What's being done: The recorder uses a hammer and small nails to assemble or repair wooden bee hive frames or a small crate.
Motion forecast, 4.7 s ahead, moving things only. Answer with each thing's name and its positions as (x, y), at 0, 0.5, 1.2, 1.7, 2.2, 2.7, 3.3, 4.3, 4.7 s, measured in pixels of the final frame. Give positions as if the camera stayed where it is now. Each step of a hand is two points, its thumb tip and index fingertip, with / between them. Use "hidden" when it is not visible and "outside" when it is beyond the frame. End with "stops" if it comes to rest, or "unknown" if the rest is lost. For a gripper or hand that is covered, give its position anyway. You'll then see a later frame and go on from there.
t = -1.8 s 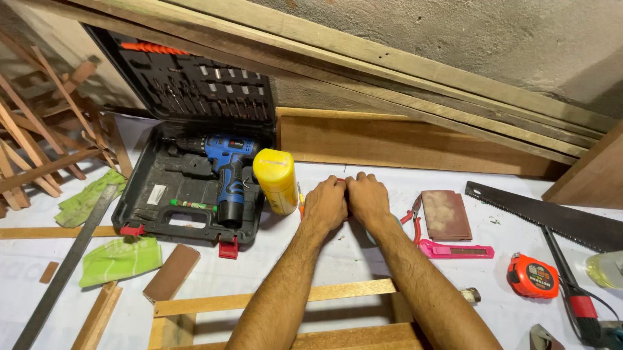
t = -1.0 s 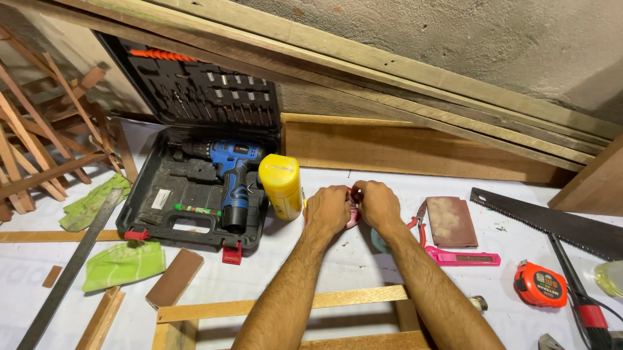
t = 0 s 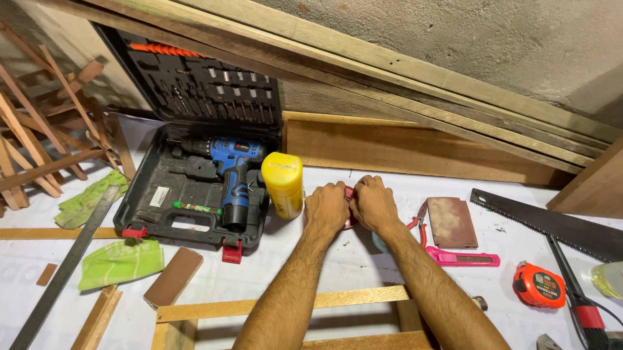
claw hammer with black handle: (480, 303) (480, 303) (480, 303) (465, 314) (454, 303) (220, 330) (201, 332) outside outside
left hand: (343, 201)/(339, 194) (353, 191)/(349, 189) (473, 317)/(472, 309) outside outside outside outside outside outside
right hand: (353, 201)/(357, 193) (357, 194)/(361, 185) (461, 309)/(470, 291) outside/(486, 334) outside/(490, 338) outside outside outside outside

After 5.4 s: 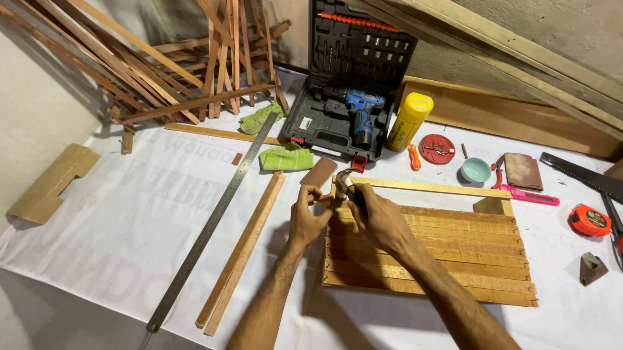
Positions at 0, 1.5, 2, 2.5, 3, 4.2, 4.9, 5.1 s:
claw hammer with black handle: (352, 192) (350, 186) (351, 187) (345, 190) (430, 186) (534, 247) (542, 256) (542, 256)
left hand: (330, 206)/(320, 193) (327, 205)/(317, 196) (326, 206)/(316, 196) (325, 206)/(316, 195) (406, 205)/(405, 197) (547, 272)/(536, 263) (487, 217)/(484, 211) (398, 208)/(399, 199)
right hand: (351, 205)/(357, 195) (346, 200)/(351, 182) (346, 202)/(350, 183) (348, 205)/(349, 191) (441, 199)/(447, 182) (551, 267)/(558, 253) (503, 216)/(502, 196) (418, 213)/(412, 196)

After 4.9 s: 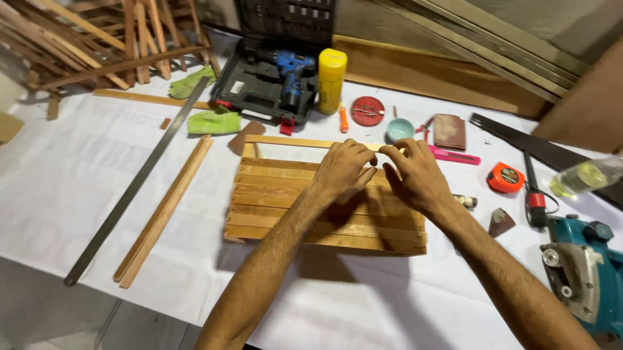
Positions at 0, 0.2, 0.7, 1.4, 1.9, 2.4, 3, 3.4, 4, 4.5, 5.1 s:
thin brown wooden slat: (162, 207) (162, 207) (162, 210) (152, 201) (163, 153) (283, 148) (327, 160) (326, 158) (324, 159) (329, 159) (324, 160)
left hand: (374, 171)/(372, 165) (296, 166)/(298, 157) (175, 187)/(164, 178) (157, 185)/(152, 175) (167, 150)/(169, 138) (292, 153)/(295, 139) (347, 162)/(345, 154) (344, 162)/(344, 154) (343, 164)/(343, 157) (385, 164)/(383, 153) (386, 162)/(384, 153)
right hand: (386, 168)/(382, 149) (313, 169)/(306, 152) (201, 176)/(189, 165) (179, 168)/(164, 163) (195, 143)/(186, 133) (317, 154)/(312, 138) (365, 169)/(359, 152) (364, 169)/(359, 156) (364, 166)/(362, 159) (415, 156)/(420, 150) (411, 153)/(414, 148)

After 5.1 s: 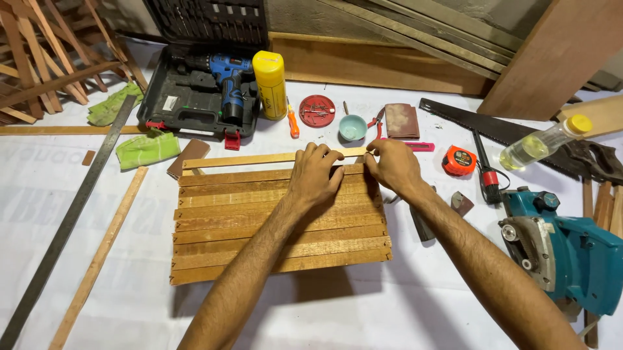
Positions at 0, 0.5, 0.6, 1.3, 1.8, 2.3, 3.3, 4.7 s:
claw hammer with black handle: (420, 216) (420, 216) (420, 216) (420, 216) (420, 216) (420, 216) (415, 205) (394, 153)
left hand: (343, 169)/(340, 159) (317, 113)/(317, 105) (313, 108)/(315, 100) (307, 112)/(306, 105) (310, 113)/(309, 105) (328, 99)/(325, 99) (393, 164)/(390, 161) (371, 162)/(368, 157)
right hand: (368, 155)/(371, 148) (340, 114)/(337, 110) (338, 109)/(333, 105) (319, 103)/(315, 96) (318, 102)/(319, 99) (334, 98)/(336, 101) (408, 208)/(424, 198) (395, 165)/(397, 149)

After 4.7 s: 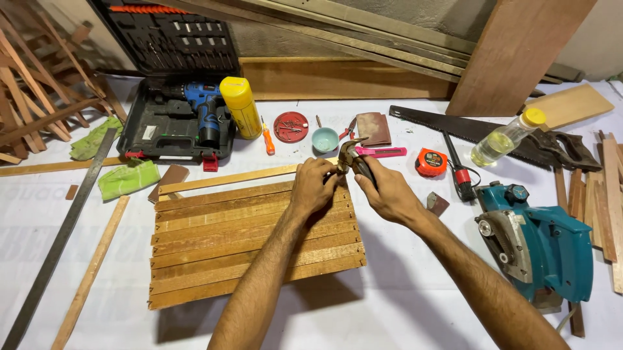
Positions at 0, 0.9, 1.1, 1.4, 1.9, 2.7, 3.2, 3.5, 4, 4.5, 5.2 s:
claw hammer with black handle: (358, 165) (354, 166) (352, 172) (353, 170) (352, 167) (347, 175) (350, 180) (350, 180) (379, 188) (373, 191) (359, 162)
left hand: (339, 176)/(337, 171) (339, 179)/(337, 175) (339, 178)/(336, 175) (333, 176)/(327, 168) (332, 178)/(327, 171) (330, 179)/(326, 172) (331, 179)/(327, 172) (330, 178)/(327, 172) (343, 177)/(340, 177) (347, 175)/(343, 172) (278, 122)/(279, 119)
right hand: (356, 178)/(358, 161) (353, 179)/(357, 155) (356, 180)/(359, 156) (356, 177)/(363, 152) (352, 185)/(353, 162) (349, 186)/(350, 162) (352, 183)/(357, 161) (353, 186)/(357, 163) (378, 197)/(390, 188) (371, 206)/(379, 196) (310, 123)/(306, 121)

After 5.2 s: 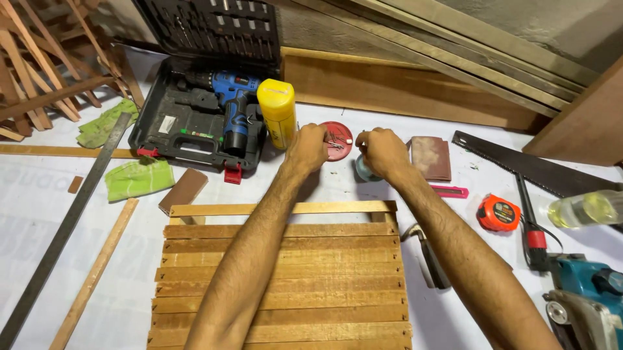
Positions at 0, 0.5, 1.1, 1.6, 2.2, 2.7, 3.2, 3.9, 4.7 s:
claw hammer with black handle: (429, 256) (429, 256) (429, 256) (429, 256) (429, 256) (452, 251) (463, 225) (268, 265) (166, 259)
left hand: (323, 142)/(324, 138) (316, 148)/(317, 145) (319, 152)/(317, 148) (343, 140)/(341, 130) (454, 198)/(447, 192) (439, 240)/(434, 233) (434, 225)/(427, 214) (213, 232)/(213, 223) (151, 242)/(157, 233)
right hand: (363, 150)/(358, 145) (340, 144)/(333, 137) (331, 145)/(331, 136) (351, 125)/(348, 131) (449, 192)/(449, 204) (439, 259)/(454, 239) (448, 229)/(462, 229) (267, 261)/(281, 256) (176, 263)/(192, 245)

